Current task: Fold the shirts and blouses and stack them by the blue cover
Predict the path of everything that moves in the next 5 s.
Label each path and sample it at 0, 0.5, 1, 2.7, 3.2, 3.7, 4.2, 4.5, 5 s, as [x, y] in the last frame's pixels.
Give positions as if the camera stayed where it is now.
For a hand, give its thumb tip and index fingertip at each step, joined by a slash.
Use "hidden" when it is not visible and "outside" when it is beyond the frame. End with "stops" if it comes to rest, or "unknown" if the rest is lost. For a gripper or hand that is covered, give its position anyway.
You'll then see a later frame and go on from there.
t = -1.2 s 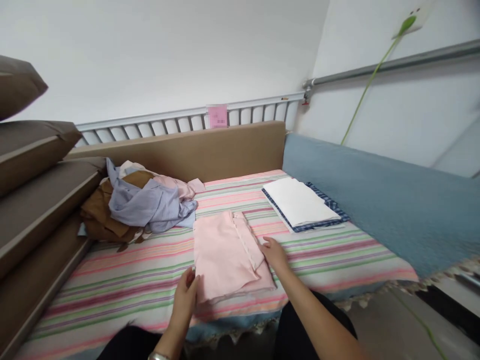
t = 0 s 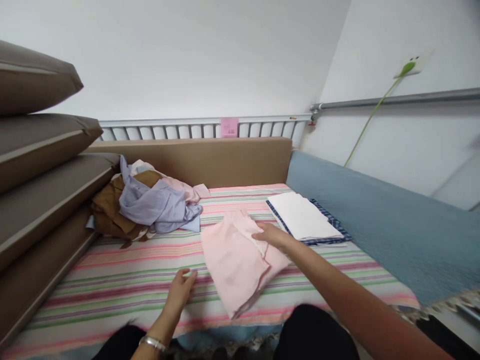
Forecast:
light pink embroidered blouse: [239, 260] [270, 293] [256, 306] [235, 287] stops
left hand: [197, 269]/[193, 269] [210, 254]/[207, 224] [199, 305]/[208, 272] [191, 252]/[187, 259] [196, 270]/[193, 276] [195, 274]/[194, 278] [196, 257]/[194, 264] stops
right hand: [253, 238]/[248, 232] [261, 259]/[247, 259] [267, 274]/[253, 275] [251, 238]/[251, 238] [281, 258]/[277, 255] [277, 262]/[272, 264] [264, 249]/[265, 253] [264, 249]/[263, 251] [266, 251]/[264, 247]

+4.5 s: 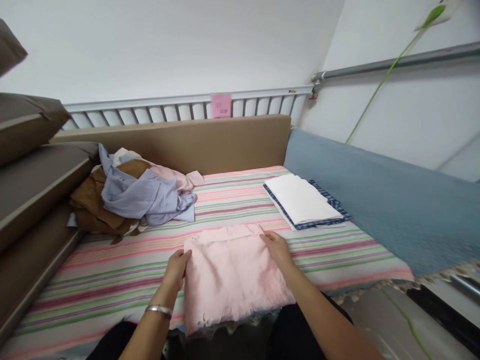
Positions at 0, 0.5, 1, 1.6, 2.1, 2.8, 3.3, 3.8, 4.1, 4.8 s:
light pink embroidered blouse: [234, 274] [233, 275] [227, 274] [225, 277] [224, 278] [225, 273] stops
left hand: [194, 249]/[191, 256] [192, 250]/[190, 253] [185, 264]/[188, 268] [198, 256]/[194, 262] [194, 271]/[191, 270] [196, 275]/[192, 276] [190, 266]/[191, 275] [193, 271]/[188, 279] [190, 262]/[189, 257] [211, 268]/[196, 249]
right hand: [261, 235]/[260, 236] [264, 237]/[261, 233] [244, 254]/[246, 239] [244, 254]/[246, 240] [239, 246]/[239, 235] [194, 241]/[190, 234] [189, 248]/[185, 244] [231, 254]/[226, 244] [237, 257]/[235, 242] [243, 253]/[242, 239]

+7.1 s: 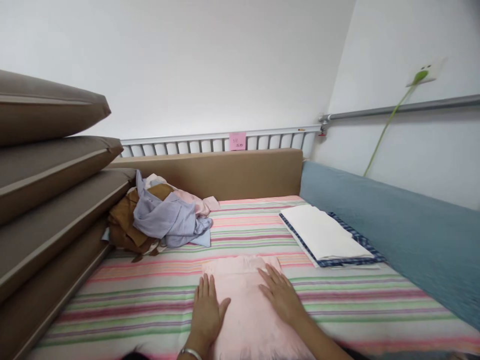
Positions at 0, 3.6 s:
light pink embroidered blouse: [245, 306] [344, 233]
left hand: [225, 298]/[212, 276] [318, 198]/[313, 197]
right hand: [261, 286]/[259, 270] [378, 243]/[379, 242]

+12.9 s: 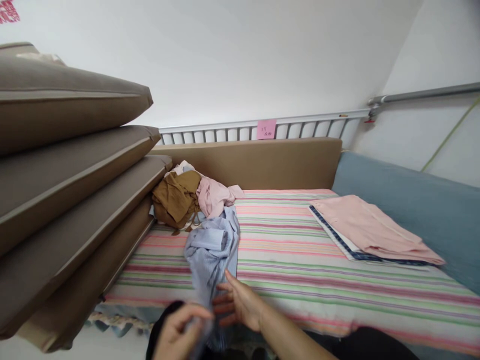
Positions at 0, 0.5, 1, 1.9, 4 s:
light blue striped shirt: [213, 258] [264, 266] [300, 271] [301, 272] [305, 262]

